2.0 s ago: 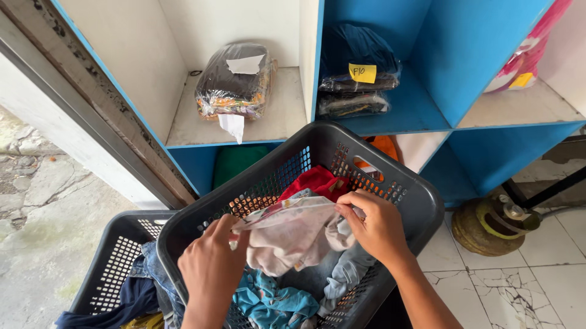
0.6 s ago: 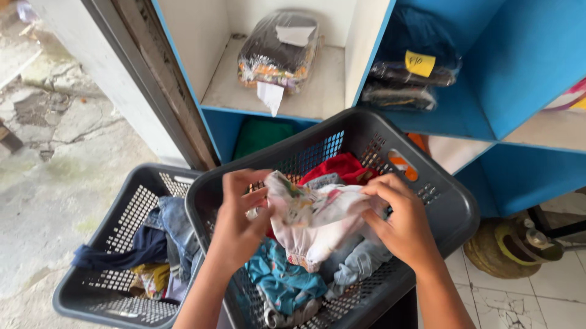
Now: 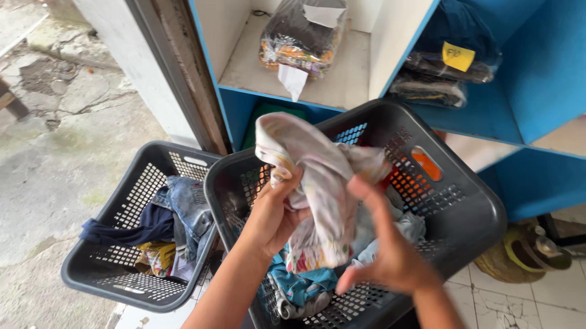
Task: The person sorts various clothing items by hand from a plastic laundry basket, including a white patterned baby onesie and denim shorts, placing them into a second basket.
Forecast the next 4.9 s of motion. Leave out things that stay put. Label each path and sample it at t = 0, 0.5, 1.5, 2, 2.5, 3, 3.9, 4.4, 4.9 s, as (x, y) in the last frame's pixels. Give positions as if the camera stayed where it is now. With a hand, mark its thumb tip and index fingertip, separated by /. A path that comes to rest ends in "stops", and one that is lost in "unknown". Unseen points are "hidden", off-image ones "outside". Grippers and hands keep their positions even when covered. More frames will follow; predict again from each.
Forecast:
white patterned baby onesie: (316, 187) (341, 227) (343, 238) (340, 246) (347, 237) (365, 232) (337, 233) (369, 236) (350, 254)
left hand: (295, 176)/(306, 167) (320, 224)/(303, 203) (335, 240)/(329, 197) (309, 205)/(330, 203) (314, 214)/(322, 207) (339, 235)/(342, 221) (294, 188)/(317, 192) (359, 253)/(333, 205) (335, 216)/(317, 218)
right hand: (333, 273)/(356, 179) (354, 212)/(367, 206) (392, 215)/(367, 209) (369, 227)/(370, 217) (388, 244)/(373, 218) (397, 233)/(384, 211) (395, 225)/(388, 218) (417, 214)/(408, 211) (377, 244)/(393, 214)

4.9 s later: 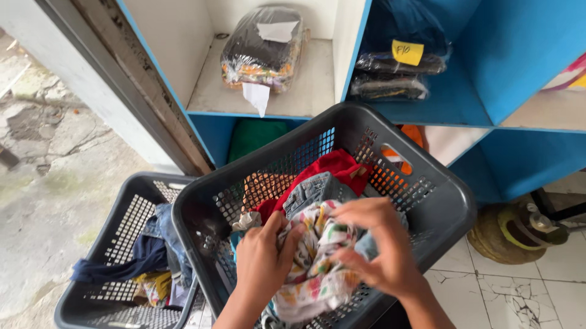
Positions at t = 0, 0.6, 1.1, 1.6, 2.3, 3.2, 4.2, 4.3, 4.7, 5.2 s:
white patterned baby onesie: (313, 260) (297, 242) (297, 241) (295, 254) (306, 262) (248, 259) (272, 252) (266, 258) (305, 226) (380, 216)
left hand: (300, 224)/(284, 228) (269, 217)/(270, 232) (245, 210)/(259, 211) (248, 214)/(261, 217) (298, 254)/(300, 226) (262, 216)/(262, 209) (281, 215)/(287, 220) (280, 214)/(286, 219) (322, 280)/(287, 205) (318, 261)/(325, 243)
right hand: (334, 248)/(345, 216) (333, 232)/(339, 227) (363, 212)/(367, 208) (376, 208)/(375, 200) (332, 220)/(333, 208) (296, 250)/(292, 227) (346, 211)/(352, 193) (308, 263)/(318, 235) (344, 215)/(353, 172) (412, 178)/(437, 144)

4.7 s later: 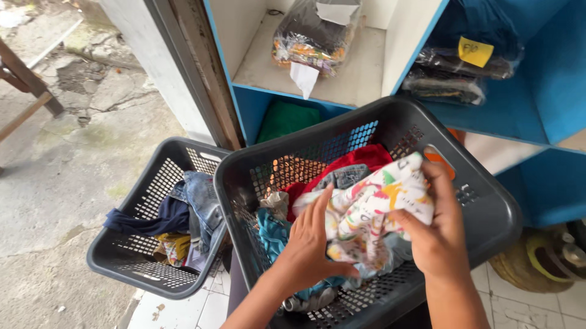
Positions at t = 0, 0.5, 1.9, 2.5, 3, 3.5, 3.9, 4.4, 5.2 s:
white patterned baby onesie: (371, 210) (456, 213) (37, 216) (142, 235) (238, 252) stops
denim shorts: (343, 179) (343, 179) (343, 179) (343, 179) (305, 214) (361, 164) (372, 168) (368, 206) (378, 221)
left hand: (357, 270)/(332, 189) (351, 251)/(361, 235) (142, 180)/(140, 172) (153, 213)/(154, 202) (304, 215)/(281, 194) (331, 125)/(342, 130) (356, 119)/(338, 136) (353, 122)/(374, 140) (382, 224)/(357, 174)
right hand: (395, 209)/(412, 167) (490, 181)/(524, 149) (186, 216)/(168, 174) (326, 253)/(320, 228) (311, 273)/(313, 257) (341, 248)/(386, 211) (437, 225)/(438, 213) (492, 228)/(535, 204) (421, 203)/(425, 185)

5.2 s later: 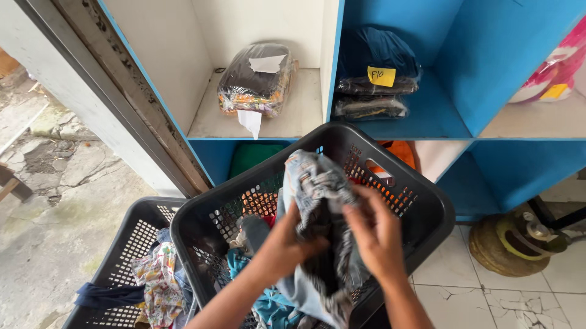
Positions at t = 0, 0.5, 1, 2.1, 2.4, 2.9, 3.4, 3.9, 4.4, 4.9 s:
denim shorts: (319, 233) (296, 259) (327, 242) (289, 231) (296, 252) (297, 256) (313, 259) (339, 255) (307, 249) (299, 240)
left hand: (327, 236)/(301, 196) (307, 216)/(299, 205) (271, 225)/(264, 218) (254, 219)/(280, 211) (270, 242)/(291, 243) (294, 267)/(299, 267) (309, 258)/(282, 213) (317, 277)/(300, 269) (259, 229)/(277, 220) (251, 209)/(273, 207)
right hand: (350, 209)/(352, 193) (318, 222)/(323, 193) (392, 197)/(373, 195) (353, 224)/(350, 223) (323, 273)/(318, 237) (321, 254)/(317, 251) (357, 234)/(345, 231) (410, 200)/(390, 204) (353, 212)/(347, 223) (336, 204)/(341, 199)

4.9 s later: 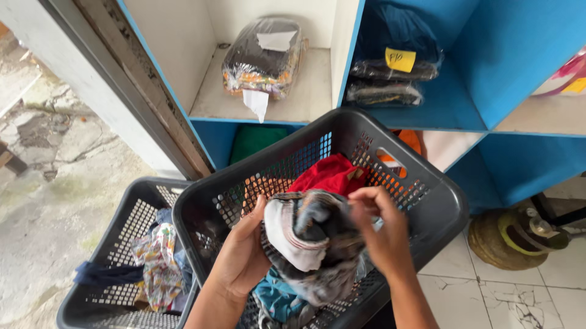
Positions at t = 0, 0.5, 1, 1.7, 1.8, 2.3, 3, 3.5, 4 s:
denim shorts: (316, 242) (299, 252) (343, 235) (344, 242) (353, 242) (344, 212) (324, 201) (333, 217) (324, 219)
left hand: (258, 201)/(282, 199) (248, 186)/(258, 204) (273, 207)/(263, 200) (289, 239)/(300, 244) (306, 225)/(311, 236) (310, 198)/(319, 214) (285, 176)/(290, 198) (316, 204)/(300, 195) (304, 213)/(289, 211)
right hand: (351, 199)/(355, 193) (332, 236)/(323, 221) (391, 206)/(396, 177) (388, 195)/(392, 191) (389, 194)/(406, 183) (319, 242)/(350, 215) (350, 252)/(372, 221) (355, 198)/(362, 199) (365, 198)/(386, 175)

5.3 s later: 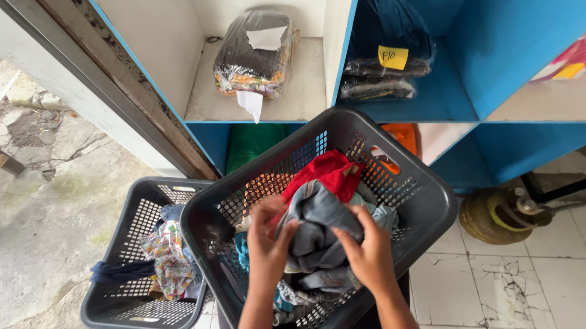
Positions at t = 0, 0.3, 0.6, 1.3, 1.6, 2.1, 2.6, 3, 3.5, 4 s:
denim shorts: (320, 238) (328, 231) (341, 235) (300, 236) (292, 234) (301, 236) (336, 227) (343, 217) (327, 212) (311, 233)
left hand: (295, 219)/(278, 202) (333, 233)/(298, 240) (317, 242)/(305, 245) (258, 220)/(265, 213) (227, 207)/(231, 214) (275, 217)/(285, 213) (325, 238)/(303, 206) (326, 226)/(323, 211) (322, 224)/(315, 225) (270, 222)/(273, 230)
right hand: (333, 225)/(341, 204) (342, 225)/(348, 206) (357, 217)/(367, 198) (305, 247)/(310, 239) (305, 266)/(314, 261) (308, 253)/(313, 249) (394, 192)/(372, 182) (361, 214)/(363, 225) (328, 254)/(365, 217) (382, 232)/(357, 213)

